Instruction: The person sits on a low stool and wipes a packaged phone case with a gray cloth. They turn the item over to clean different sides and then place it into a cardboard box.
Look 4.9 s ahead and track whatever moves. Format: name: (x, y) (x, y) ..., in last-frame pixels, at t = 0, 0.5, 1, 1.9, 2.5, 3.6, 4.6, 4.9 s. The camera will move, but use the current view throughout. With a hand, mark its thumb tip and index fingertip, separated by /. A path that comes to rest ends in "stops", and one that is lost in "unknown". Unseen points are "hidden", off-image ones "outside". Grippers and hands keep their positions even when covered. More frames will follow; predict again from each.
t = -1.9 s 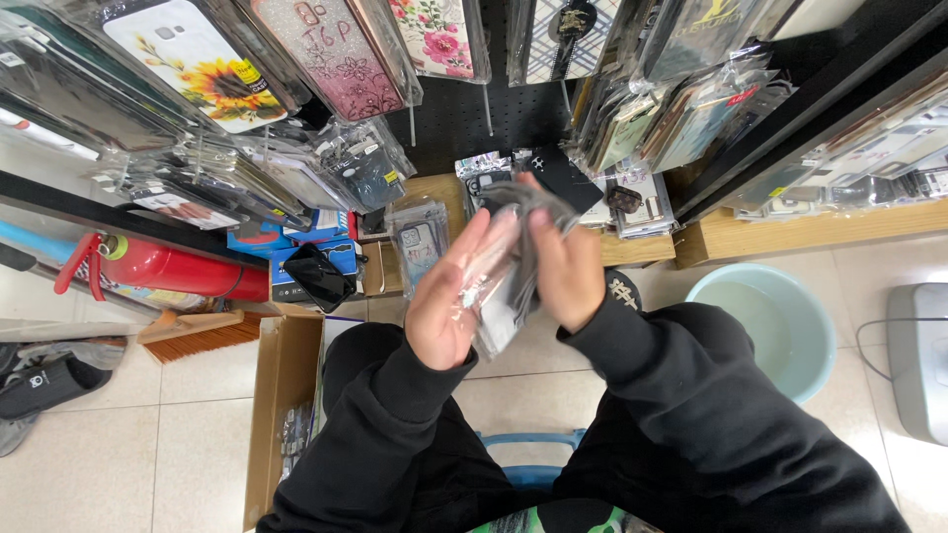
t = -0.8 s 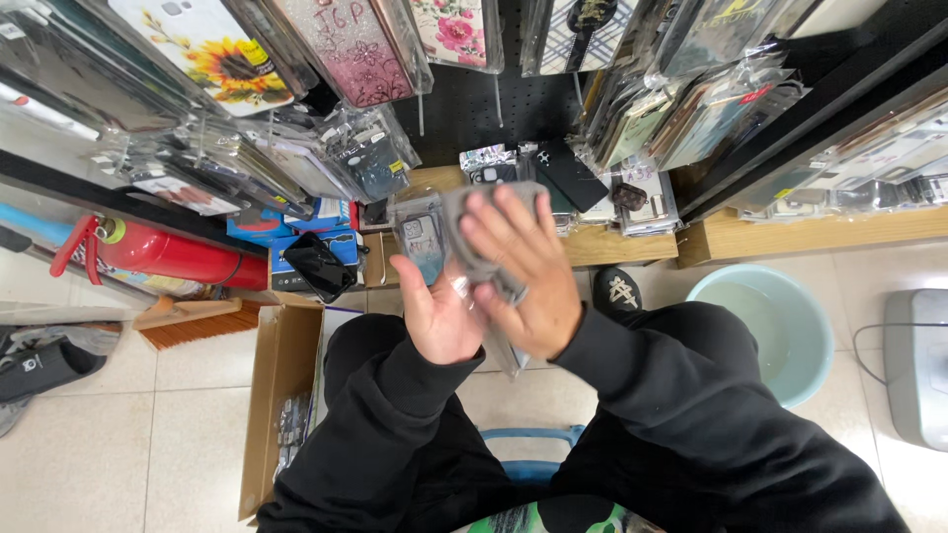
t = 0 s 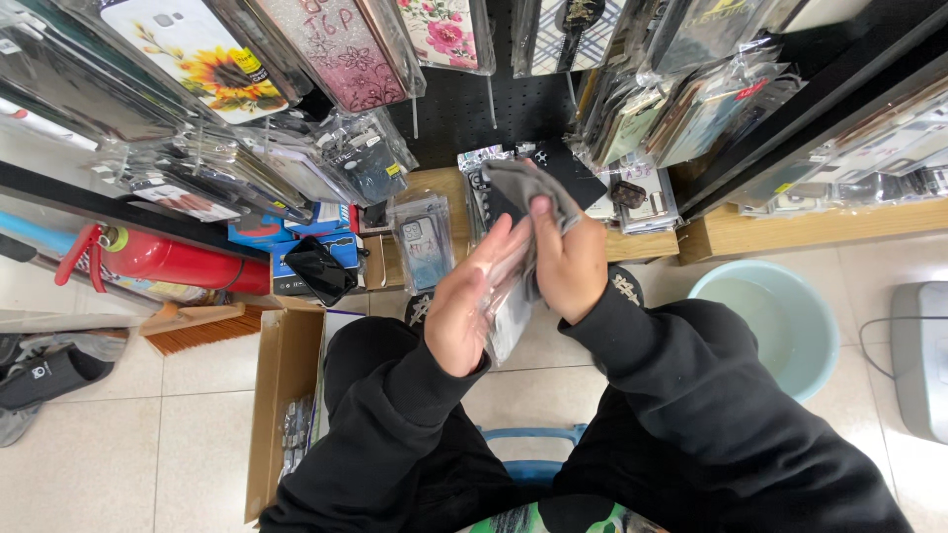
clear phone case in plastic bag: (505, 296) (472, 203) (481, 212) (494, 273) (479, 293) (508, 292) (503, 292) (485, 266)
gray cloth: (530, 200) (474, 257) (480, 264) (543, 192) (493, 225) (546, 198) (526, 214) (546, 189)
left hand: (485, 276)/(507, 221) (414, 236)/(461, 194) (424, 250)/(458, 193) (415, 254)/(462, 196) (413, 277)/(485, 217) (469, 277)/(501, 211) (465, 284)/(497, 221) (398, 234)/(437, 180)
right hand: (537, 196)/(527, 165) (464, 319)/(446, 245) (464, 332)/(447, 257) (578, 226)/(540, 161) (481, 264)/(476, 196) (572, 183)/(538, 170) (529, 210)/(517, 163) (563, 196)/(517, 168)

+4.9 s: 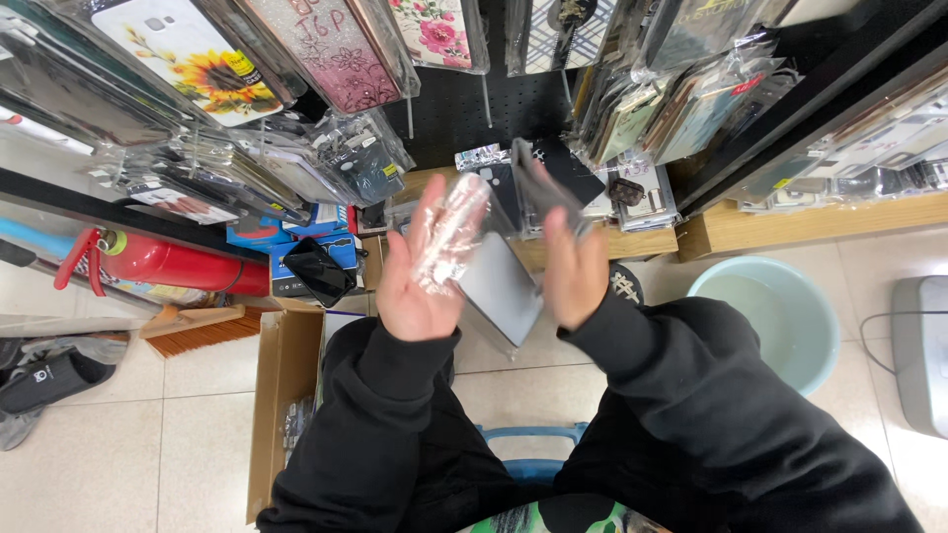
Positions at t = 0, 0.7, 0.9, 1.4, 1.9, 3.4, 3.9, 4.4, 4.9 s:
clear phone case in plastic bag: (483, 266) (469, 300) (464, 299) (481, 297) (488, 310) (481, 282) (507, 345) (445, 217) (466, 187)
gray cloth: (544, 190) (494, 238) (483, 257) (497, 231) (490, 227) (516, 211) (486, 236) (460, 253) (484, 235)
left hand: (395, 236)/(434, 182) (422, 250)/(479, 212) (417, 233)/(473, 196) (419, 244)/(476, 207) (417, 250)/(472, 216) (444, 270)/(459, 208) (427, 233)/(483, 205) (364, 228)/(441, 187) (438, 250)/(478, 202)
right hand: (560, 197)/(515, 169) (469, 304)/(454, 231) (467, 332)/(442, 263) (488, 282)/(483, 213) (470, 275)/(464, 219) (517, 230)/(509, 189) (462, 311)/(432, 241) (455, 322)/(433, 258) (461, 301)/(453, 229)

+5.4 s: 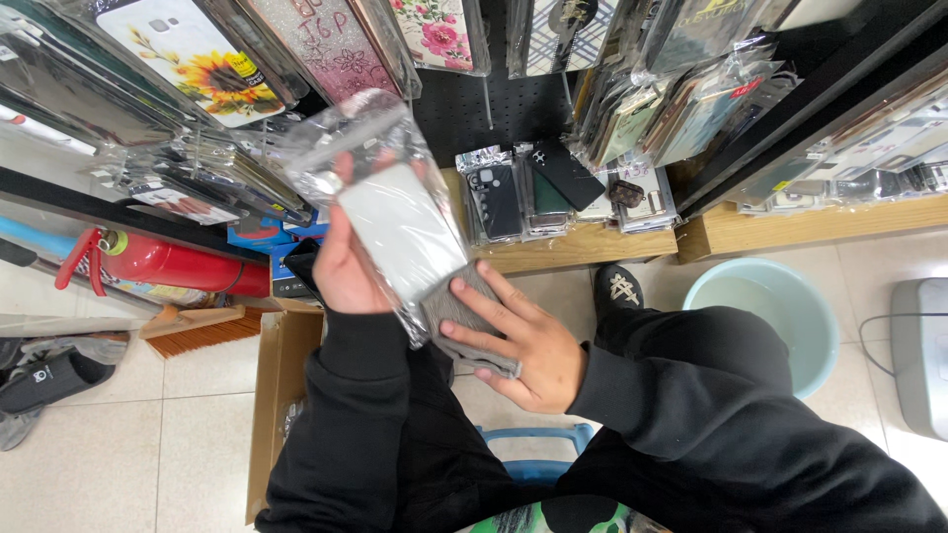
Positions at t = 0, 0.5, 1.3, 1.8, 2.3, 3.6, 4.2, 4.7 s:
clear phone case in plastic bag: (391, 215) (488, 244) (507, 161) (400, 162) (474, 189) (425, 177) (402, 178) (433, 203)
gray cloth: (471, 318) (527, 214) (515, 222) (480, 292) (574, 200) (565, 216) (517, 281) (533, 212)
left hand: (339, 206)/(348, 159) (465, 228)/(495, 194) (455, 250)/(498, 209) (386, 233)/(394, 176) (479, 256)/(472, 190) (456, 244)/(429, 188) (440, 252)/(404, 190) (467, 258)/(433, 187)
right hand: (477, 370)/(440, 329) (516, 297)/(491, 213) (498, 277)/(476, 214) (476, 349)/(440, 306) (594, 234)/(553, 160) (574, 211)/(546, 161) (493, 234)/(479, 255) (524, 295)/(492, 222)

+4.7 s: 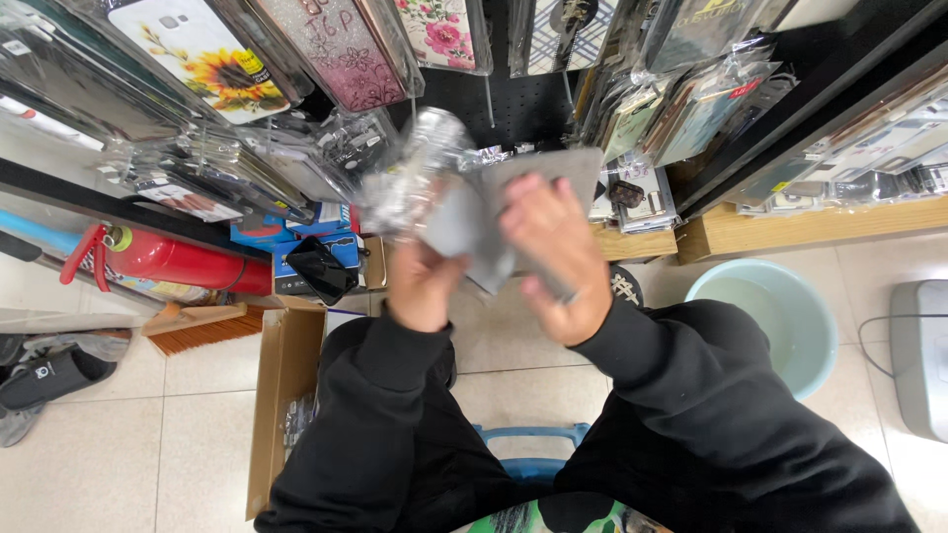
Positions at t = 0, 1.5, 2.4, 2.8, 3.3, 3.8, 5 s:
clear phone case in plastic bag: (437, 200) (488, 222) (490, 289) (509, 281) (482, 263) (416, 197) (469, 277)
gray cloth: (536, 207) (514, 251) (513, 231) (553, 224) (549, 273) (536, 231) (508, 239)
left hand: (470, 254)/(438, 184) (504, 295)/(494, 228) (464, 294)/(495, 229) (462, 266)/(490, 215) (428, 219)/(367, 188) (406, 215)/(437, 186) (503, 302)/(503, 267)
right hand: (527, 288)/(496, 216) (494, 336)/(456, 264) (492, 260)/(483, 196) (555, 185)/(540, 186) (509, 235)/(508, 224) (570, 262)/(498, 214) (523, 279)/(489, 224)

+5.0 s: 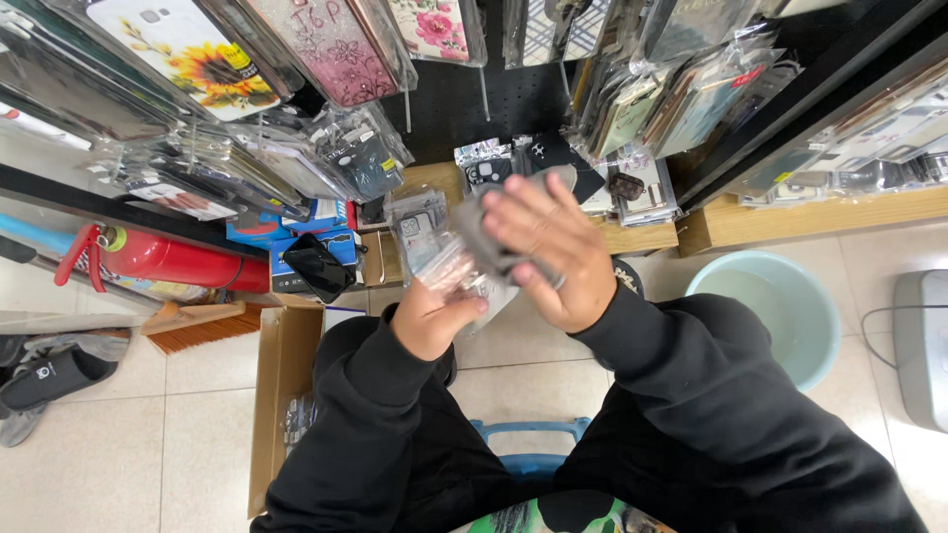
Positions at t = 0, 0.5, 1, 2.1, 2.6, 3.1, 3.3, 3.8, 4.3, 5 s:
clear phone case in plastic bag: (462, 275) (481, 290) (487, 289) (504, 283) (471, 269) (392, 230) (389, 224) (480, 187) (496, 158) (367, 169)
gray cloth: (501, 237) (516, 251) (518, 214) (521, 219) (514, 224) (480, 263) (520, 290) (480, 237) (500, 216) (471, 269)
left hand: (497, 300)/(497, 265) (507, 309)/(515, 281) (492, 281)/(468, 198) (502, 291)/(503, 221) (426, 237)/(455, 185) (282, 207)/(293, 153) (259, 201)/(269, 146) (415, 182)/(453, 139) (404, 222)/(479, 192) (357, 209)/(348, 164)
right hand: (516, 278)/(482, 221) (511, 278)/(480, 231) (534, 296)/(496, 215) (543, 202)/(515, 176) (492, 269)/(477, 203) (485, 288)/(465, 254) (533, 256)/(525, 266) (450, 316)/(425, 243) (475, 280)/(454, 216) (468, 331)/(444, 295)

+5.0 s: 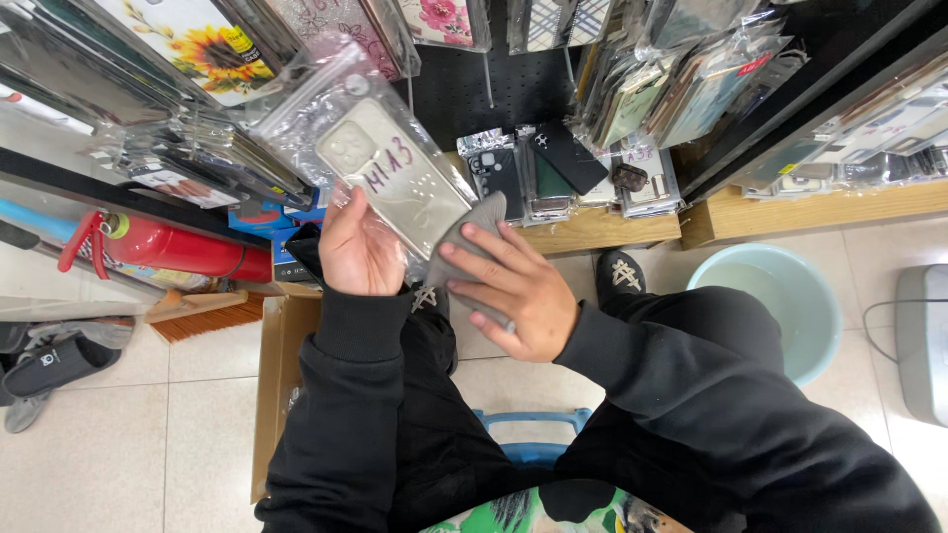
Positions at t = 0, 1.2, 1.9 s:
clear phone case in plastic bag: (370, 160) (400, 174) (439, 156)
gray cloth: (474, 259) (509, 276) (494, 254)
left hand: (360, 200)/(351, 155) (449, 230)/(428, 186) (399, 217)/(441, 177)
right hand: (470, 321)/(447, 285) (522, 233)/(515, 229) (459, 326)/(438, 257)

